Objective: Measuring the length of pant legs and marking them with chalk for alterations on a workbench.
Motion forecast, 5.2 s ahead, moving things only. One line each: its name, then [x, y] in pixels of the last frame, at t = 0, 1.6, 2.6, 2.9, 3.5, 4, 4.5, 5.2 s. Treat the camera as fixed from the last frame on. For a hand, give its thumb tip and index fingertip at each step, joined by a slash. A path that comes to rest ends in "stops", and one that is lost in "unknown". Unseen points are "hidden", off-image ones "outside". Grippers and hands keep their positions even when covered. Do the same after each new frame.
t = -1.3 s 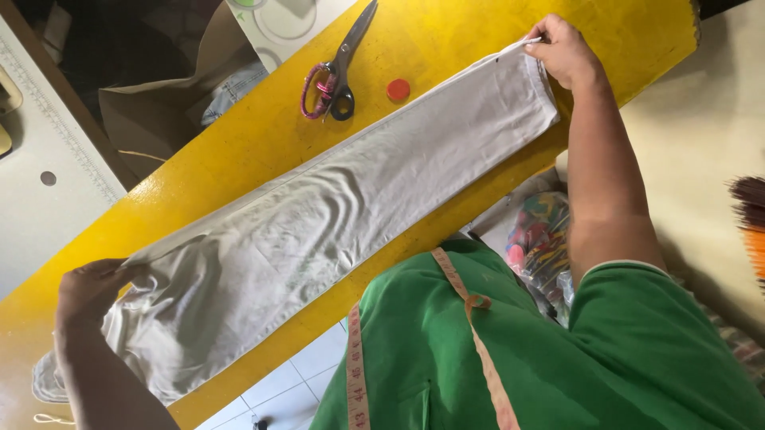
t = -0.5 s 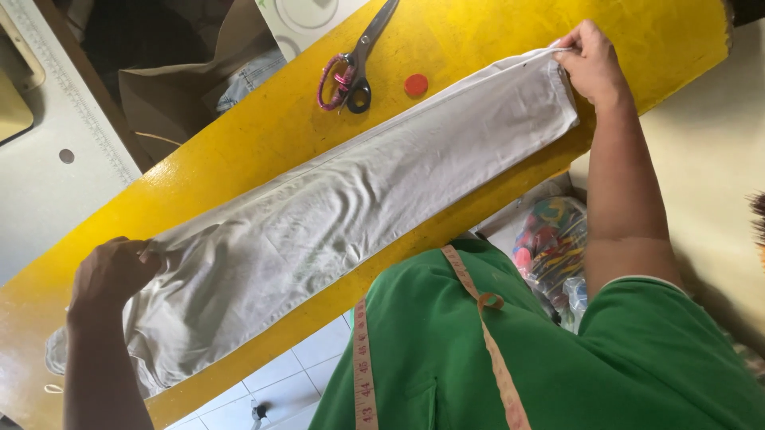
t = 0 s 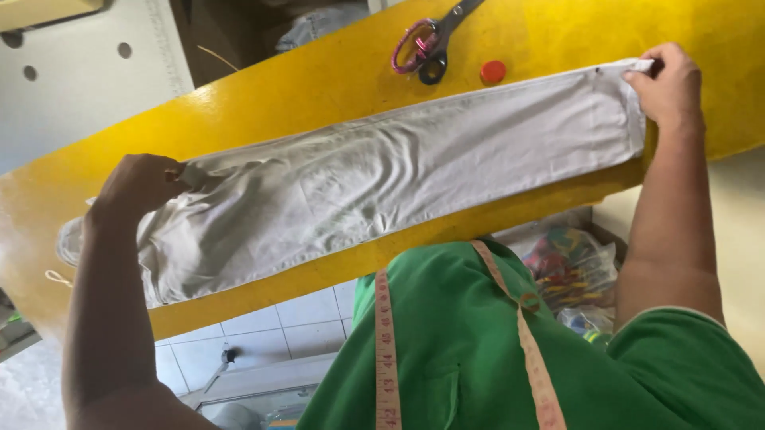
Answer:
white pants: [365, 179] [343, 174] [358, 177] [358, 168] [366, 167] [362, 166] [369, 175] [363, 176]
left hand: [198, 183]/[181, 180] [190, 152]/[185, 161] [210, 149]/[194, 155] [209, 148]/[194, 154] [212, 149]/[196, 152] [214, 147]/[184, 137] [427, 190]/[425, 166] [427, 188]/[422, 163]
right hand: [633, 73]/[645, 60] [620, 55]/[640, 44] [629, 70]/[648, 62] [630, 64]/[645, 56] [621, 154]/[647, 153] [633, 146]/[668, 132] [553, 119]/[585, 71] [579, 98]/[604, 62]

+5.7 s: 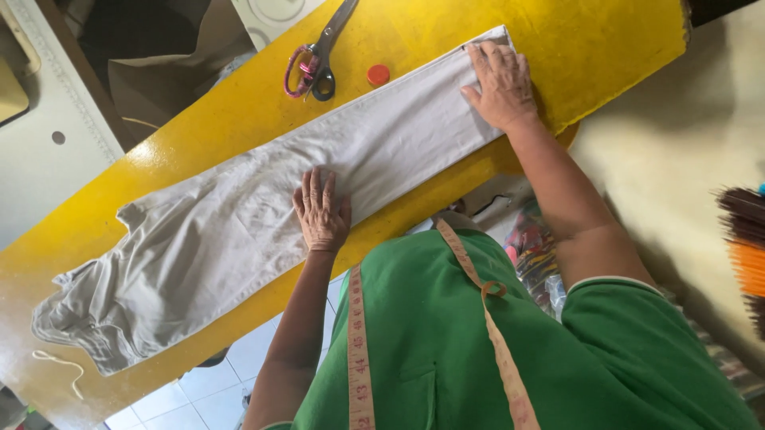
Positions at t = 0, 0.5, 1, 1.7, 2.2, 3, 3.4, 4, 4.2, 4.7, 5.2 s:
round red tailor's chalk: [378, 74] [378, 74] [378, 74] [378, 74] [378, 74] [378, 74] [381, 74] [439, 83] hidden hidden hidden
pink measuring tape: [486, 301] [486, 301] [486, 301] [684, 108] [651, 141] [630, 146] [623, 154] [633, 129] [609, 140] [604, 139] [616, 135]
left hand: [345, 196]/[332, 174] [352, 195]/[337, 175] [455, 202]/[443, 184] [560, 166]/[557, 147] [520, 162]/[534, 155] [389, 89]/[385, 69] [385, 76]/[376, 66] [457, 82]/[444, 78] [494, 104]/[482, 122] [494, 119]/[487, 81] [484, 126]/[487, 82]
right hand: [461, 87]/[471, 44] [532, 89]/[535, 81] [666, 190]/[592, 179] [635, 98]/[659, 72] outside/[731, 65] [527, 65]/[527, 62] [512, 69]/[514, 62] [518, 53]/[526, 63] [517, 52]/[526, 64] [498, 61]/[512, 61] [528, 62]/[516, 50]

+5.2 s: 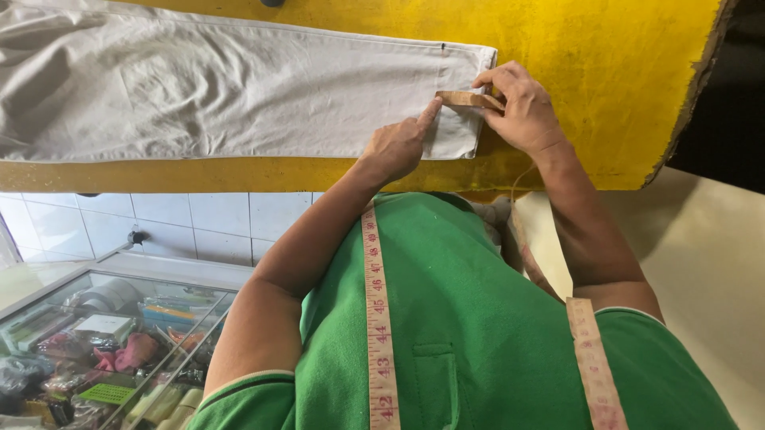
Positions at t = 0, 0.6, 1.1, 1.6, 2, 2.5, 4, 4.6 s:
round red tailor's chalk: hidden hidden hidden [423, 99] [431, 92] [432, 83] [451, 78] [390, 131]
pink measuring tape: [516, 225] [532, 224] [534, 225] [534, 229] [534, 226] [535, 229] [538, 233] [543, 226]
left hand: [409, 140]/[439, 98] [411, 139]/[439, 98] [437, 130]/[439, 103] [425, 102]/[421, 88] [430, 95]/[430, 89] [431, 85]/[430, 83] [450, 84]/[449, 81] [392, 131]/[391, 120]
right hand: [482, 107]/[477, 87] [479, 95]/[468, 97] [467, 105]/[466, 100] [472, 102]/[468, 104] [474, 101]/[470, 104] [476, 100]/[472, 106] [474, 102]/[473, 107] [472, 105]/[469, 101]

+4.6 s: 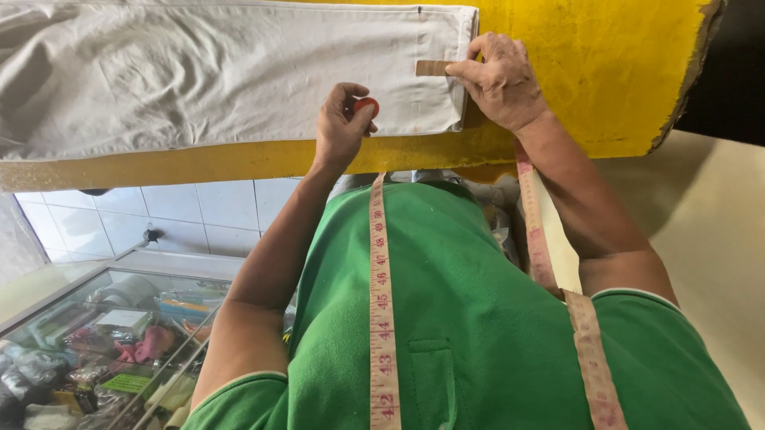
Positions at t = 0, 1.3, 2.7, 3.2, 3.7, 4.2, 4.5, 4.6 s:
pink measuring tape: [528, 197] [306, 329] stops
yellow ruler: hidden outside outside [562, 33] [395, 113] [383, 123] stops
left hand: [369, 107]/[368, 96] [320, 95]/[315, 92] [341, 90]/[338, 77] [424, 202]/[425, 183] [413, 197]/[409, 186] [412, 201]/[409, 194] stops
right hand: [452, 74]/[449, 70] [397, 102]/[399, 60] outside [529, 162]/[559, 145] [408, 211]/[418, 187] [407, 107]/[410, 55] [407, 112]/[408, 57] [407, 114]/[410, 56]

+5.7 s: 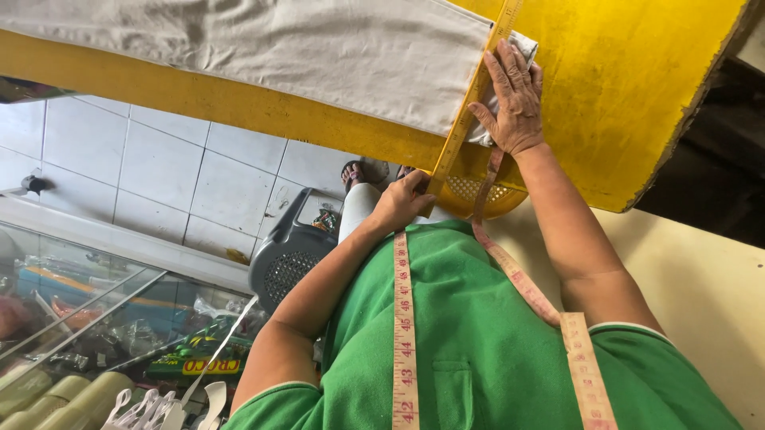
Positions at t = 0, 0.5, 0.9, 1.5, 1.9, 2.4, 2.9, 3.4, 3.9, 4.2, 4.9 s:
round red tailor's chalk: hidden hidden hidden [463, 39] [486, 24] [485, 33] hidden hidden hidden hidden [424, 159]
left hand: [432, 200]/[431, 186] [435, 200]/[431, 187] [435, 198]/[424, 191] [475, 45]/[470, 41] [487, 23]/[481, 22] [483, 38]/[477, 37] [470, 49]/[469, 47] [463, 72]/[465, 70] [446, 106]/[450, 102] [451, 109]/[451, 105] [421, 157]/[429, 157]

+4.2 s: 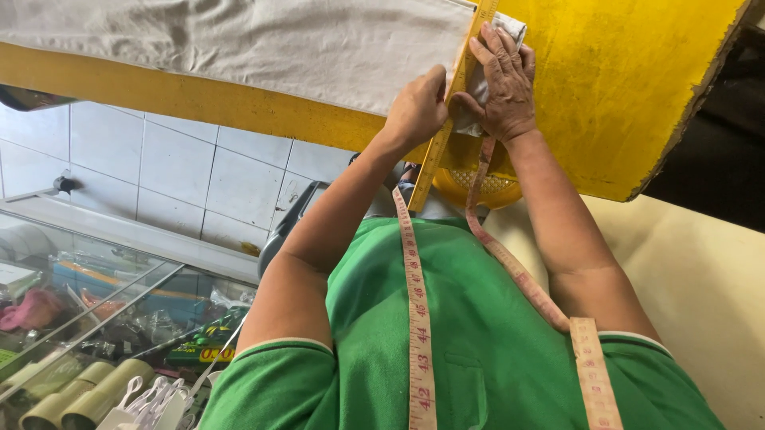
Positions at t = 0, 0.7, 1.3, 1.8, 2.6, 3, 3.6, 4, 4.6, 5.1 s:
round red tailor's chalk: hidden [411, 153] hidden hidden hidden hidden hidden [417, 162] [483, 51] [495, 37]
yellow ruler: [454, 93] [457, 94] [464, 96] [493, 99] [484, 98] stops
left hand: [439, 101]/[438, 97] [408, 151]/[417, 152] [434, 194]/[432, 187] [455, 198]/[453, 195] [450, 194]/[452, 190] [449, 193]/[454, 188] [448, 192]/[449, 190] [415, 161]/[431, 147] [482, 51]/[480, 49] [488, 37]/[489, 38]
right hand: [451, 95]/[472, 39] [452, 92]/[473, 40] [462, 97]/[481, 47] [490, 100]/[513, 55] [479, 98]/[501, 54] stops

